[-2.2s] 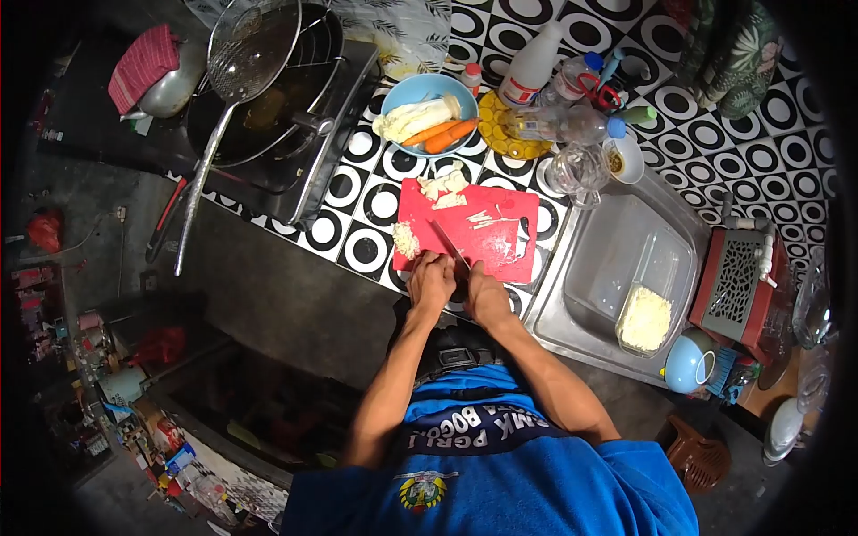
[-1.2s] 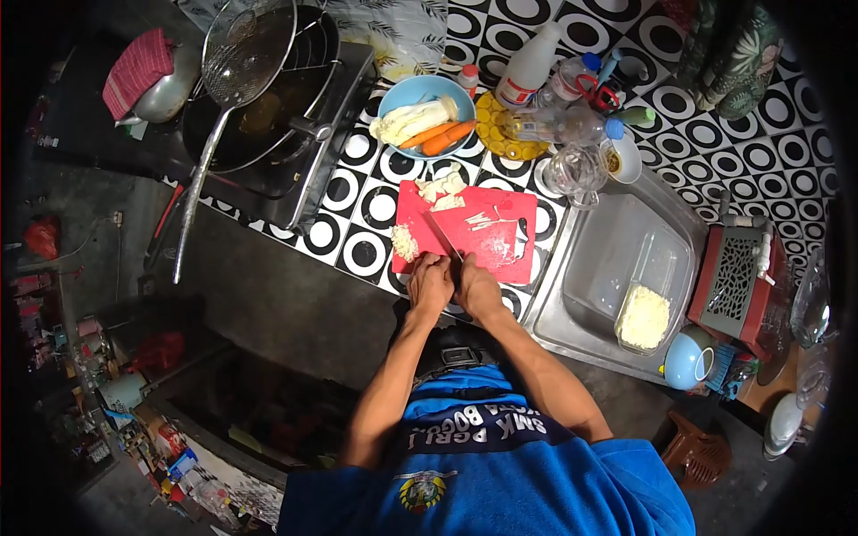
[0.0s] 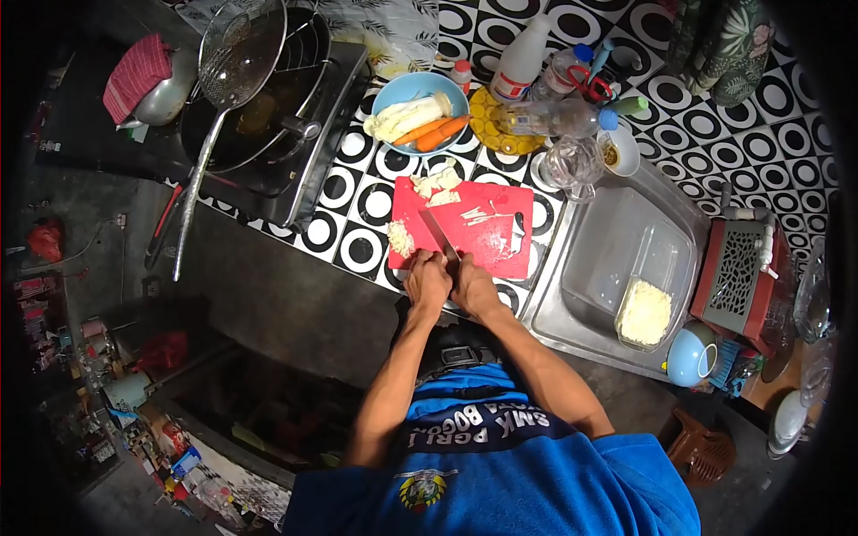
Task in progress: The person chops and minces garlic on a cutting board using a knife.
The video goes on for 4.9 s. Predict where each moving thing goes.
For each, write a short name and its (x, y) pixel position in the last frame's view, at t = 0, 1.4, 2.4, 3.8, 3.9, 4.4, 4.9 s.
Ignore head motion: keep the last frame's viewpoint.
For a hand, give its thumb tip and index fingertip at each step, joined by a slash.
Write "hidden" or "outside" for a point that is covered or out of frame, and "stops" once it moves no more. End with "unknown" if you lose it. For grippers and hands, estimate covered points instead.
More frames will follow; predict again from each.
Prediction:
kitchen knife: (441, 237) (418, 237) (455, 236) (411, 243) (418, 239) (486, 246) (508, 249)
left hand: (441, 264)/(440, 261) (386, 295)/(405, 261) (458, 303)/(461, 263) (375, 242)/(384, 226) (367, 240)/(384, 226) (446, 251)/(448, 237) (484, 238)/(495, 223)
right hand: (453, 287)/(465, 264) (413, 286)/(430, 270) (463, 276)/(459, 276) (415, 278)/(418, 269) (420, 272)/(421, 263) (482, 277)/(495, 270) (506, 285)/(518, 273)

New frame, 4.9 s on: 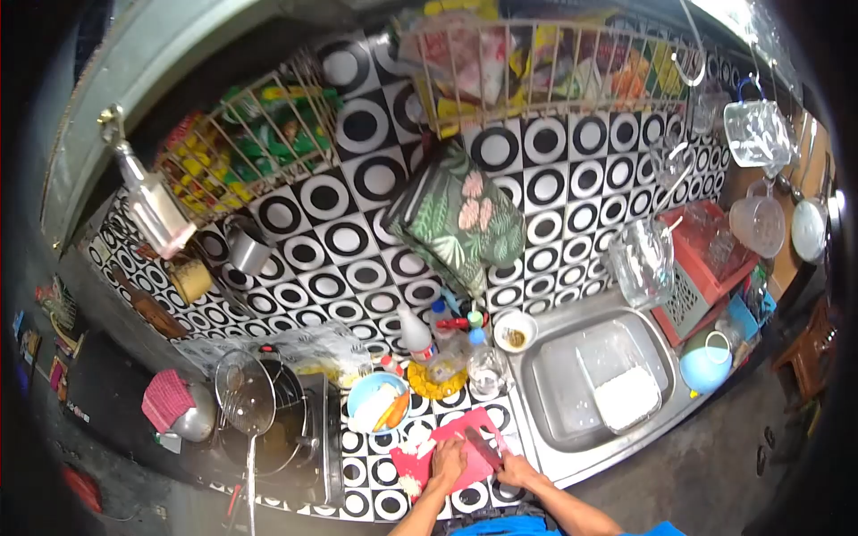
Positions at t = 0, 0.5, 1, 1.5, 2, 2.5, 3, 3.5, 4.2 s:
kitchen knife: (484, 450) (479, 449) (478, 444) (469, 446) (466, 446) (440, 475) (444, 471) (441, 471) (429, 470)
left hand: (464, 454)/(465, 441) (458, 451)/(456, 445) (452, 453)/(451, 450) (448, 454)/(446, 449) (444, 458)/(443, 449) (430, 489)/(432, 481) (445, 482)/(443, 482) stops
right hand: (497, 471)/(504, 459) (494, 468)/(502, 459) (488, 465)/(497, 456) (482, 460)/(486, 449) (474, 467)/(478, 461) (459, 484)/(469, 486) (470, 493)/(469, 474) (472, 491)/(470, 471) (462, 490)/(458, 471)

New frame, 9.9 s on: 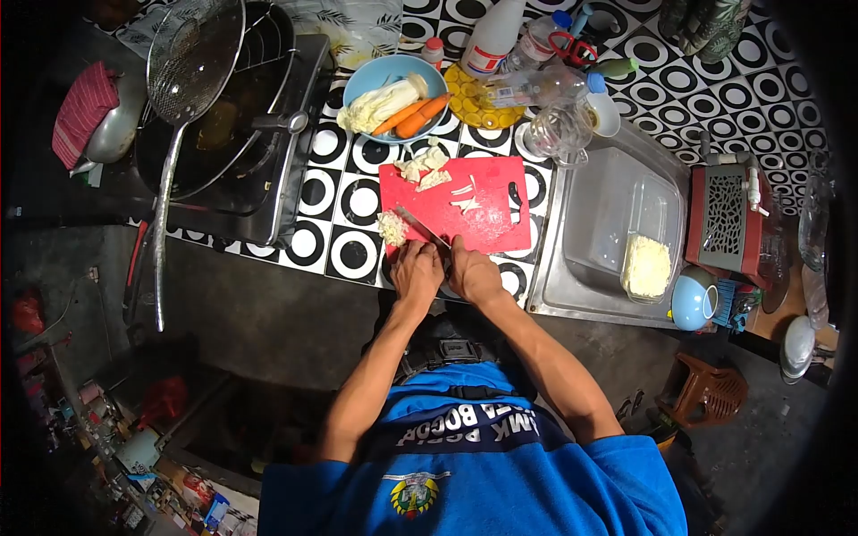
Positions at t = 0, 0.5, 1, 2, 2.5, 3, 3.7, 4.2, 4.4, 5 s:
kitchen knife: (424, 230) (425, 227) (424, 227) (419, 228) (424, 238) (421, 243) (420, 244) (425, 235) (456, 219) (514, 233)
left hand: (432, 256)/(431, 248) (431, 256)/(430, 247) (433, 251)/(432, 248) (400, 286)/(408, 252) (394, 264)/(406, 221) (380, 239)/(401, 222) (328, 231)/(363, 214) (336, 222)/(363, 199) (370, 218)/(378, 206) (472, 212)/(471, 198)
right hand: (455, 272)/(462, 244) (455, 273)/(461, 245) (453, 276)/(461, 247) (420, 273)/(438, 257) (428, 279)/(436, 266) (452, 275)/(456, 253) (453, 275)/(451, 252) (460, 273)/(460, 252) (479, 258)/(482, 247) (520, 272)/(525, 265)

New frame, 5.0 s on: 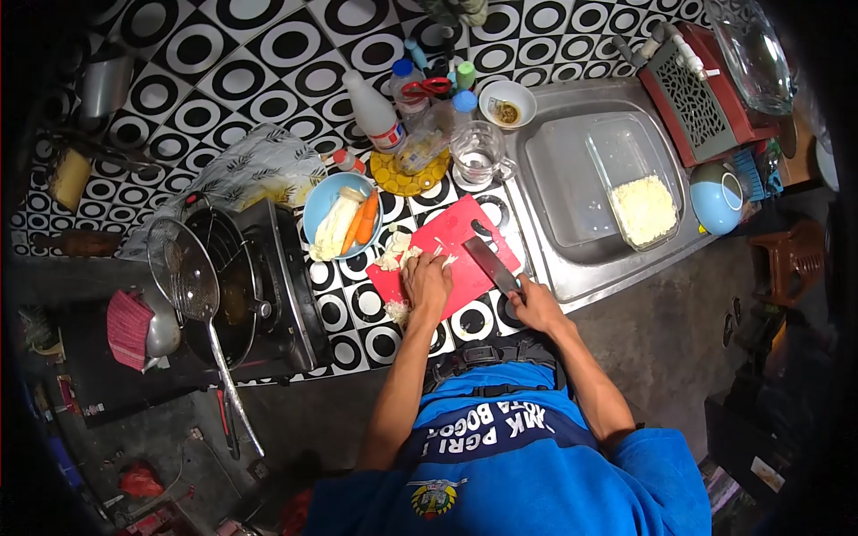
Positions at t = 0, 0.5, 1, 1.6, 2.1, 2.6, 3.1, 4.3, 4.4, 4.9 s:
kitchen knife: (492, 265) (478, 283) (460, 295) (451, 295) (451, 296) (443, 294) (437, 292) (440, 294) (434, 291) (431, 290)
left hand: (449, 268)/(443, 257) (437, 281)/(432, 276) (447, 305)/(445, 301) (448, 303)/(445, 301) (447, 304)/(445, 303) (448, 303)/(444, 303) (447, 309)/(445, 302) stops
right hand: (514, 295)/(518, 286) (508, 310)/(508, 292) (496, 330)/(496, 298) (488, 328)/(487, 304) (488, 330)/(486, 306) (480, 327)/(479, 303) (473, 321)/(473, 304) (473, 328)/(473, 311) (467, 324)/(467, 304) (461, 322)/(464, 302)

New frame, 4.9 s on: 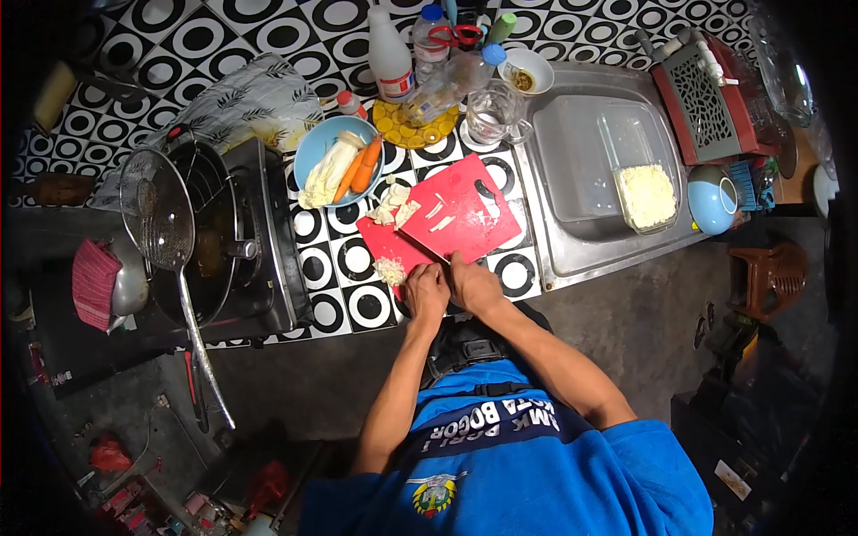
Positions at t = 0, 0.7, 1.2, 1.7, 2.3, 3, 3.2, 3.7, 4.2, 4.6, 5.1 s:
kitchen knife: (428, 249) (432, 252) (434, 254) (454, 249) (404, 257) (441, 270) (473, 244) (494, 238) (464, 255) (447, 260) (444, 259)
left hand: (438, 272)/(438, 270) (437, 273)/(435, 270) (437, 273)/(436, 271) (409, 296)/(404, 286) (411, 323)/(408, 285) (386, 264)/(375, 239) (424, 244)/(418, 228) (444, 221)/(438, 216) (441, 270)/(438, 265) stops
right hand: (457, 286)/(462, 265) (461, 288)/(466, 269) (466, 287)/(468, 271) (483, 294)/(486, 266) (423, 297)/(432, 280) (477, 301)/(477, 280) (499, 274)/(501, 261) (515, 269)/(519, 260) (495, 299)/(499, 271) (485, 298)/(486, 274) (478, 299)/(478, 272)

